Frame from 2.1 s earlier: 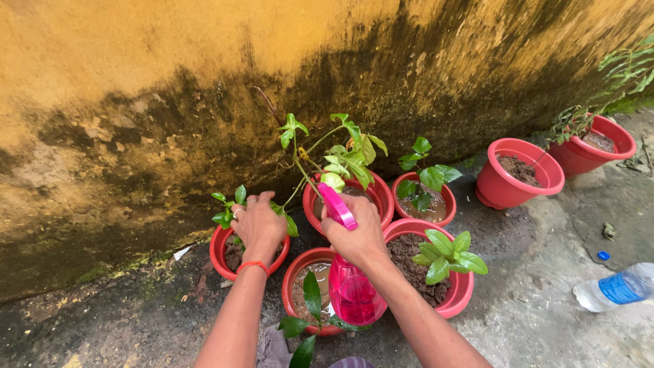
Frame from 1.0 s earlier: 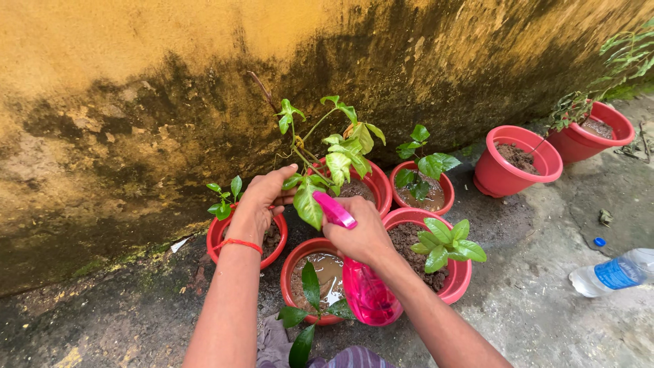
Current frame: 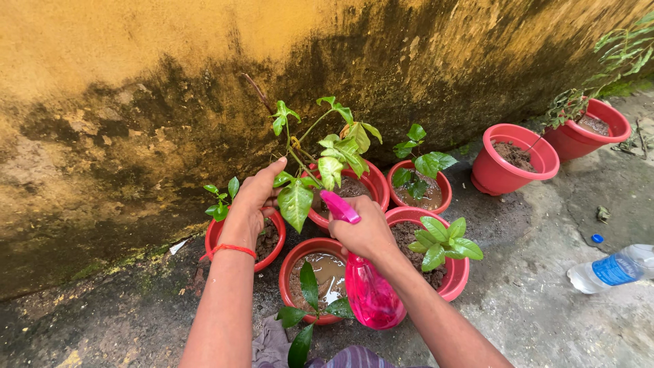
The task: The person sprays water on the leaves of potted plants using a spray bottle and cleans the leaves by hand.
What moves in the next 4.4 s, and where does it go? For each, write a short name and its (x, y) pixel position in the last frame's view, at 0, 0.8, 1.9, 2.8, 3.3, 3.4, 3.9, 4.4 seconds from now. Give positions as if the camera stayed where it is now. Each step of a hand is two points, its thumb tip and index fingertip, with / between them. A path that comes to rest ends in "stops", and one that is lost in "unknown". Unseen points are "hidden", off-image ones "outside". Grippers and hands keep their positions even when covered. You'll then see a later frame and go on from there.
pink spray bottle: (369, 276) (377, 273) (388, 267) (382, 266) (365, 258) (362, 257) (351, 253) (354, 255)
left hand: (283, 159)/(286, 178) (287, 187)/(258, 178) (310, 143)/(304, 162) (310, 161)/(315, 166) (272, 130)/(279, 143) (278, 126)/(282, 127) (294, 129)/(298, 136) (298, 128)/(275, 126)
right hand: (336, 221)/(333, 226) (343, 222)/(339, 224) (360, 207)/(358, 211) (356, 207)/(355, 211) (342, 201)/(342, 204) (338, 199)/(336, 203) (327, 194)/(325, 198) (334, 192)/(330, 196)

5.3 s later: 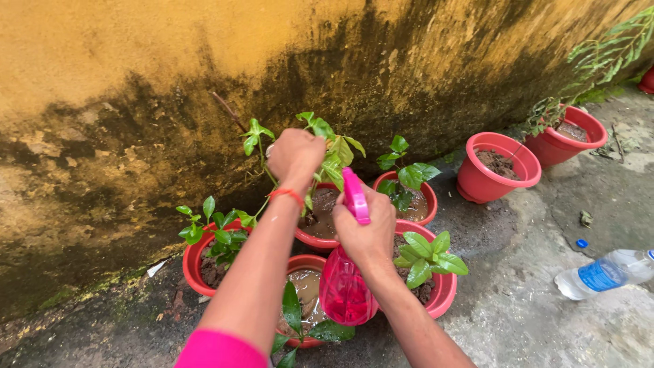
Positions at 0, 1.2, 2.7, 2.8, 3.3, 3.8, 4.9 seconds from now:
pink spray bottle: (349, 270) (347, 274) (358, 303) (363, 306) (356, 298) (344, 302) (309, 307)
left hand: (316, 141)/(316, 150) (295, 175)/(292, 180) (275, 209)/(270, 211) (274, 209)/(274, 211) (271, 210)/(274, 213) (270, 206)/(273, 217) (167, 249)/(168, 251)
right hand: (344, 201)/(340, 204) (332, 210)/(328, 215) (313, 258)/(310, 258) (319, 263)/(320, 270) (318, 247)/(316, 250) (301, 249)/(301, 256) (268, 263)/(269, 267)

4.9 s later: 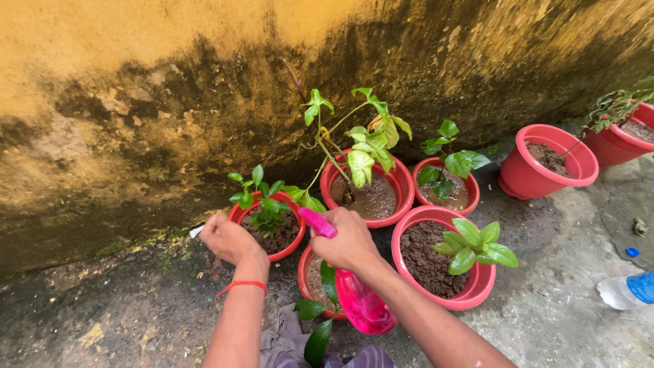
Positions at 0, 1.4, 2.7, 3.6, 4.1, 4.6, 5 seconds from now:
pink spray bottle: (357, 285) (342, 286) (343, 281) (338, 278) (340, 284) (350, 287) (353, 288)
left hand: (219, 212)/(218, 213) (242, 205)/(251, 205) (268, 212)/(272, 217) (271, 221)/(272, 226) (269, 222)/(270, 226) (265, 221)/(266, 226) (254, 221)/(257, 227)
right hand: (320, 236)/(319, 241) (306, 238)/(304, 237) (310, 233)/(304, 224) (304, 229)/(302, 229) (303, 236)/(301, 227) (313, 239)/(311, 229) (316, 242)/(312, 241)

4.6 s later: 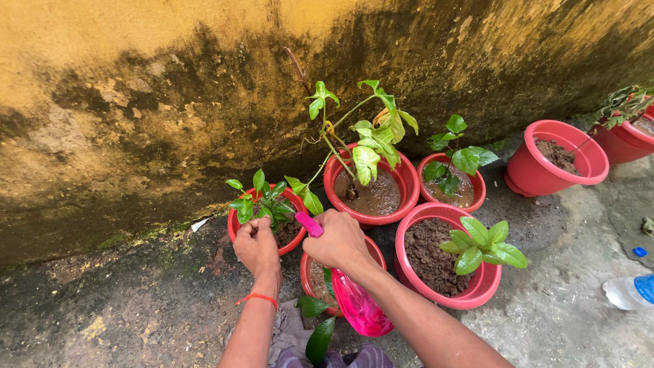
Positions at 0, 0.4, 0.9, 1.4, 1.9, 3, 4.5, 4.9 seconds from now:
pink spray bottle: (352, 287) (355, 289) (354, 290) (352, 290) (342, 293) (330, 287) (459, 311) (484, 324)
left hand: (265, 218)/(266, 223) (254, 217)/(257, 223) (251, 216)/(255, 222) (249, 214)/(254, 220) (250, 215)/(255, 223) (261, 218)/(265, 220) (420, 217)/(409, 216) (448, 206)/(446, 215)
right hand: (315, 237)/(312, 227) (317, 241)/(313, 239) (317, 244)/(310, 236) (315, 244)/(312, 236) (303, 252)/(302, 244) (291, 240)/(287, 238) (463, 240)/(455, 242) (496, 267)/(491, 267)

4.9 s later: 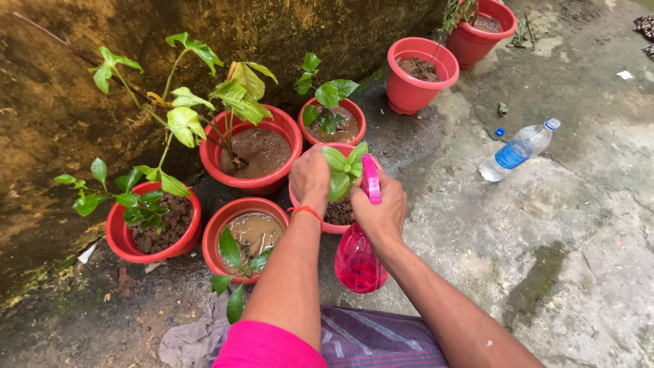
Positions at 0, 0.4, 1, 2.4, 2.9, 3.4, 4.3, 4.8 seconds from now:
pink spray bottle: (362, 242) (370, 255) (377, 263) (379, 253) (380, 257) (380, 263) (386, 265) (384, 272)
left hand: (315, 147)/(322, 156) (336, 154)/(336, 158) (329, 148)/(332, 151) (327, 147)/(331, 152) (328, 144)/(332, 149) (325, 143)/(330, 148) (325, 136)/(332, 145) (290, 151)/(315, 177)
right hand: (358, 188)/(356, 189) (357, 193)/(355, 195) (361, 199)/(359, 197) (369, 190)/(365, 202) (372, 198)/(369, 208) (367, 208)/(365, 215) (373, 210)/(371, 217) (357, 224)/(364, 217)

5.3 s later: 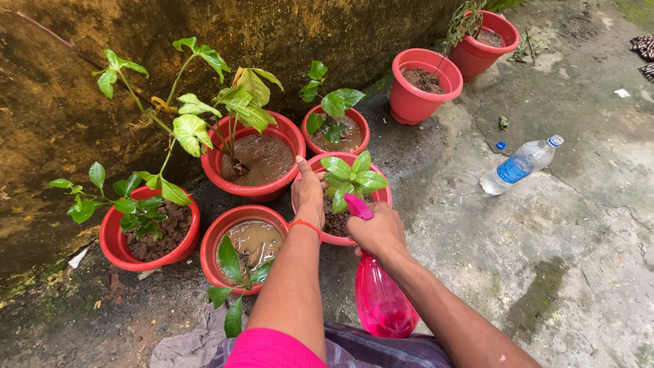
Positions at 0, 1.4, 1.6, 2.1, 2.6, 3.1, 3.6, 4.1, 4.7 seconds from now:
pink spray bottle: (381, 279) (340, 278) (340, 278) (345, 284) (344, 293) (329, 295) (325, 298) (320, 299) (318, 299)
left hand: (297, 157)/(326, 178) (262, 216)/(261, 225) (260, 235)/(262, 236) (272, 247)/(270, 252) (254, 234)/(260, 237) (219, 243)/(213, 253) (226, 247)/(230, 252) (222, 278)/(235, 279) (233, 272)/(235, 270)
right hand: (357, 225)/(356, 228) (302, 237)/(308, 235) (299, 242)/(303, 239) (302, 254)/(306, 252) (298, 267)/(300, 266) (281, 273)/(285, 273) (275, 277)/(278, 279) (273, 280)/(277, 279) (273, 282)/(275, 283)

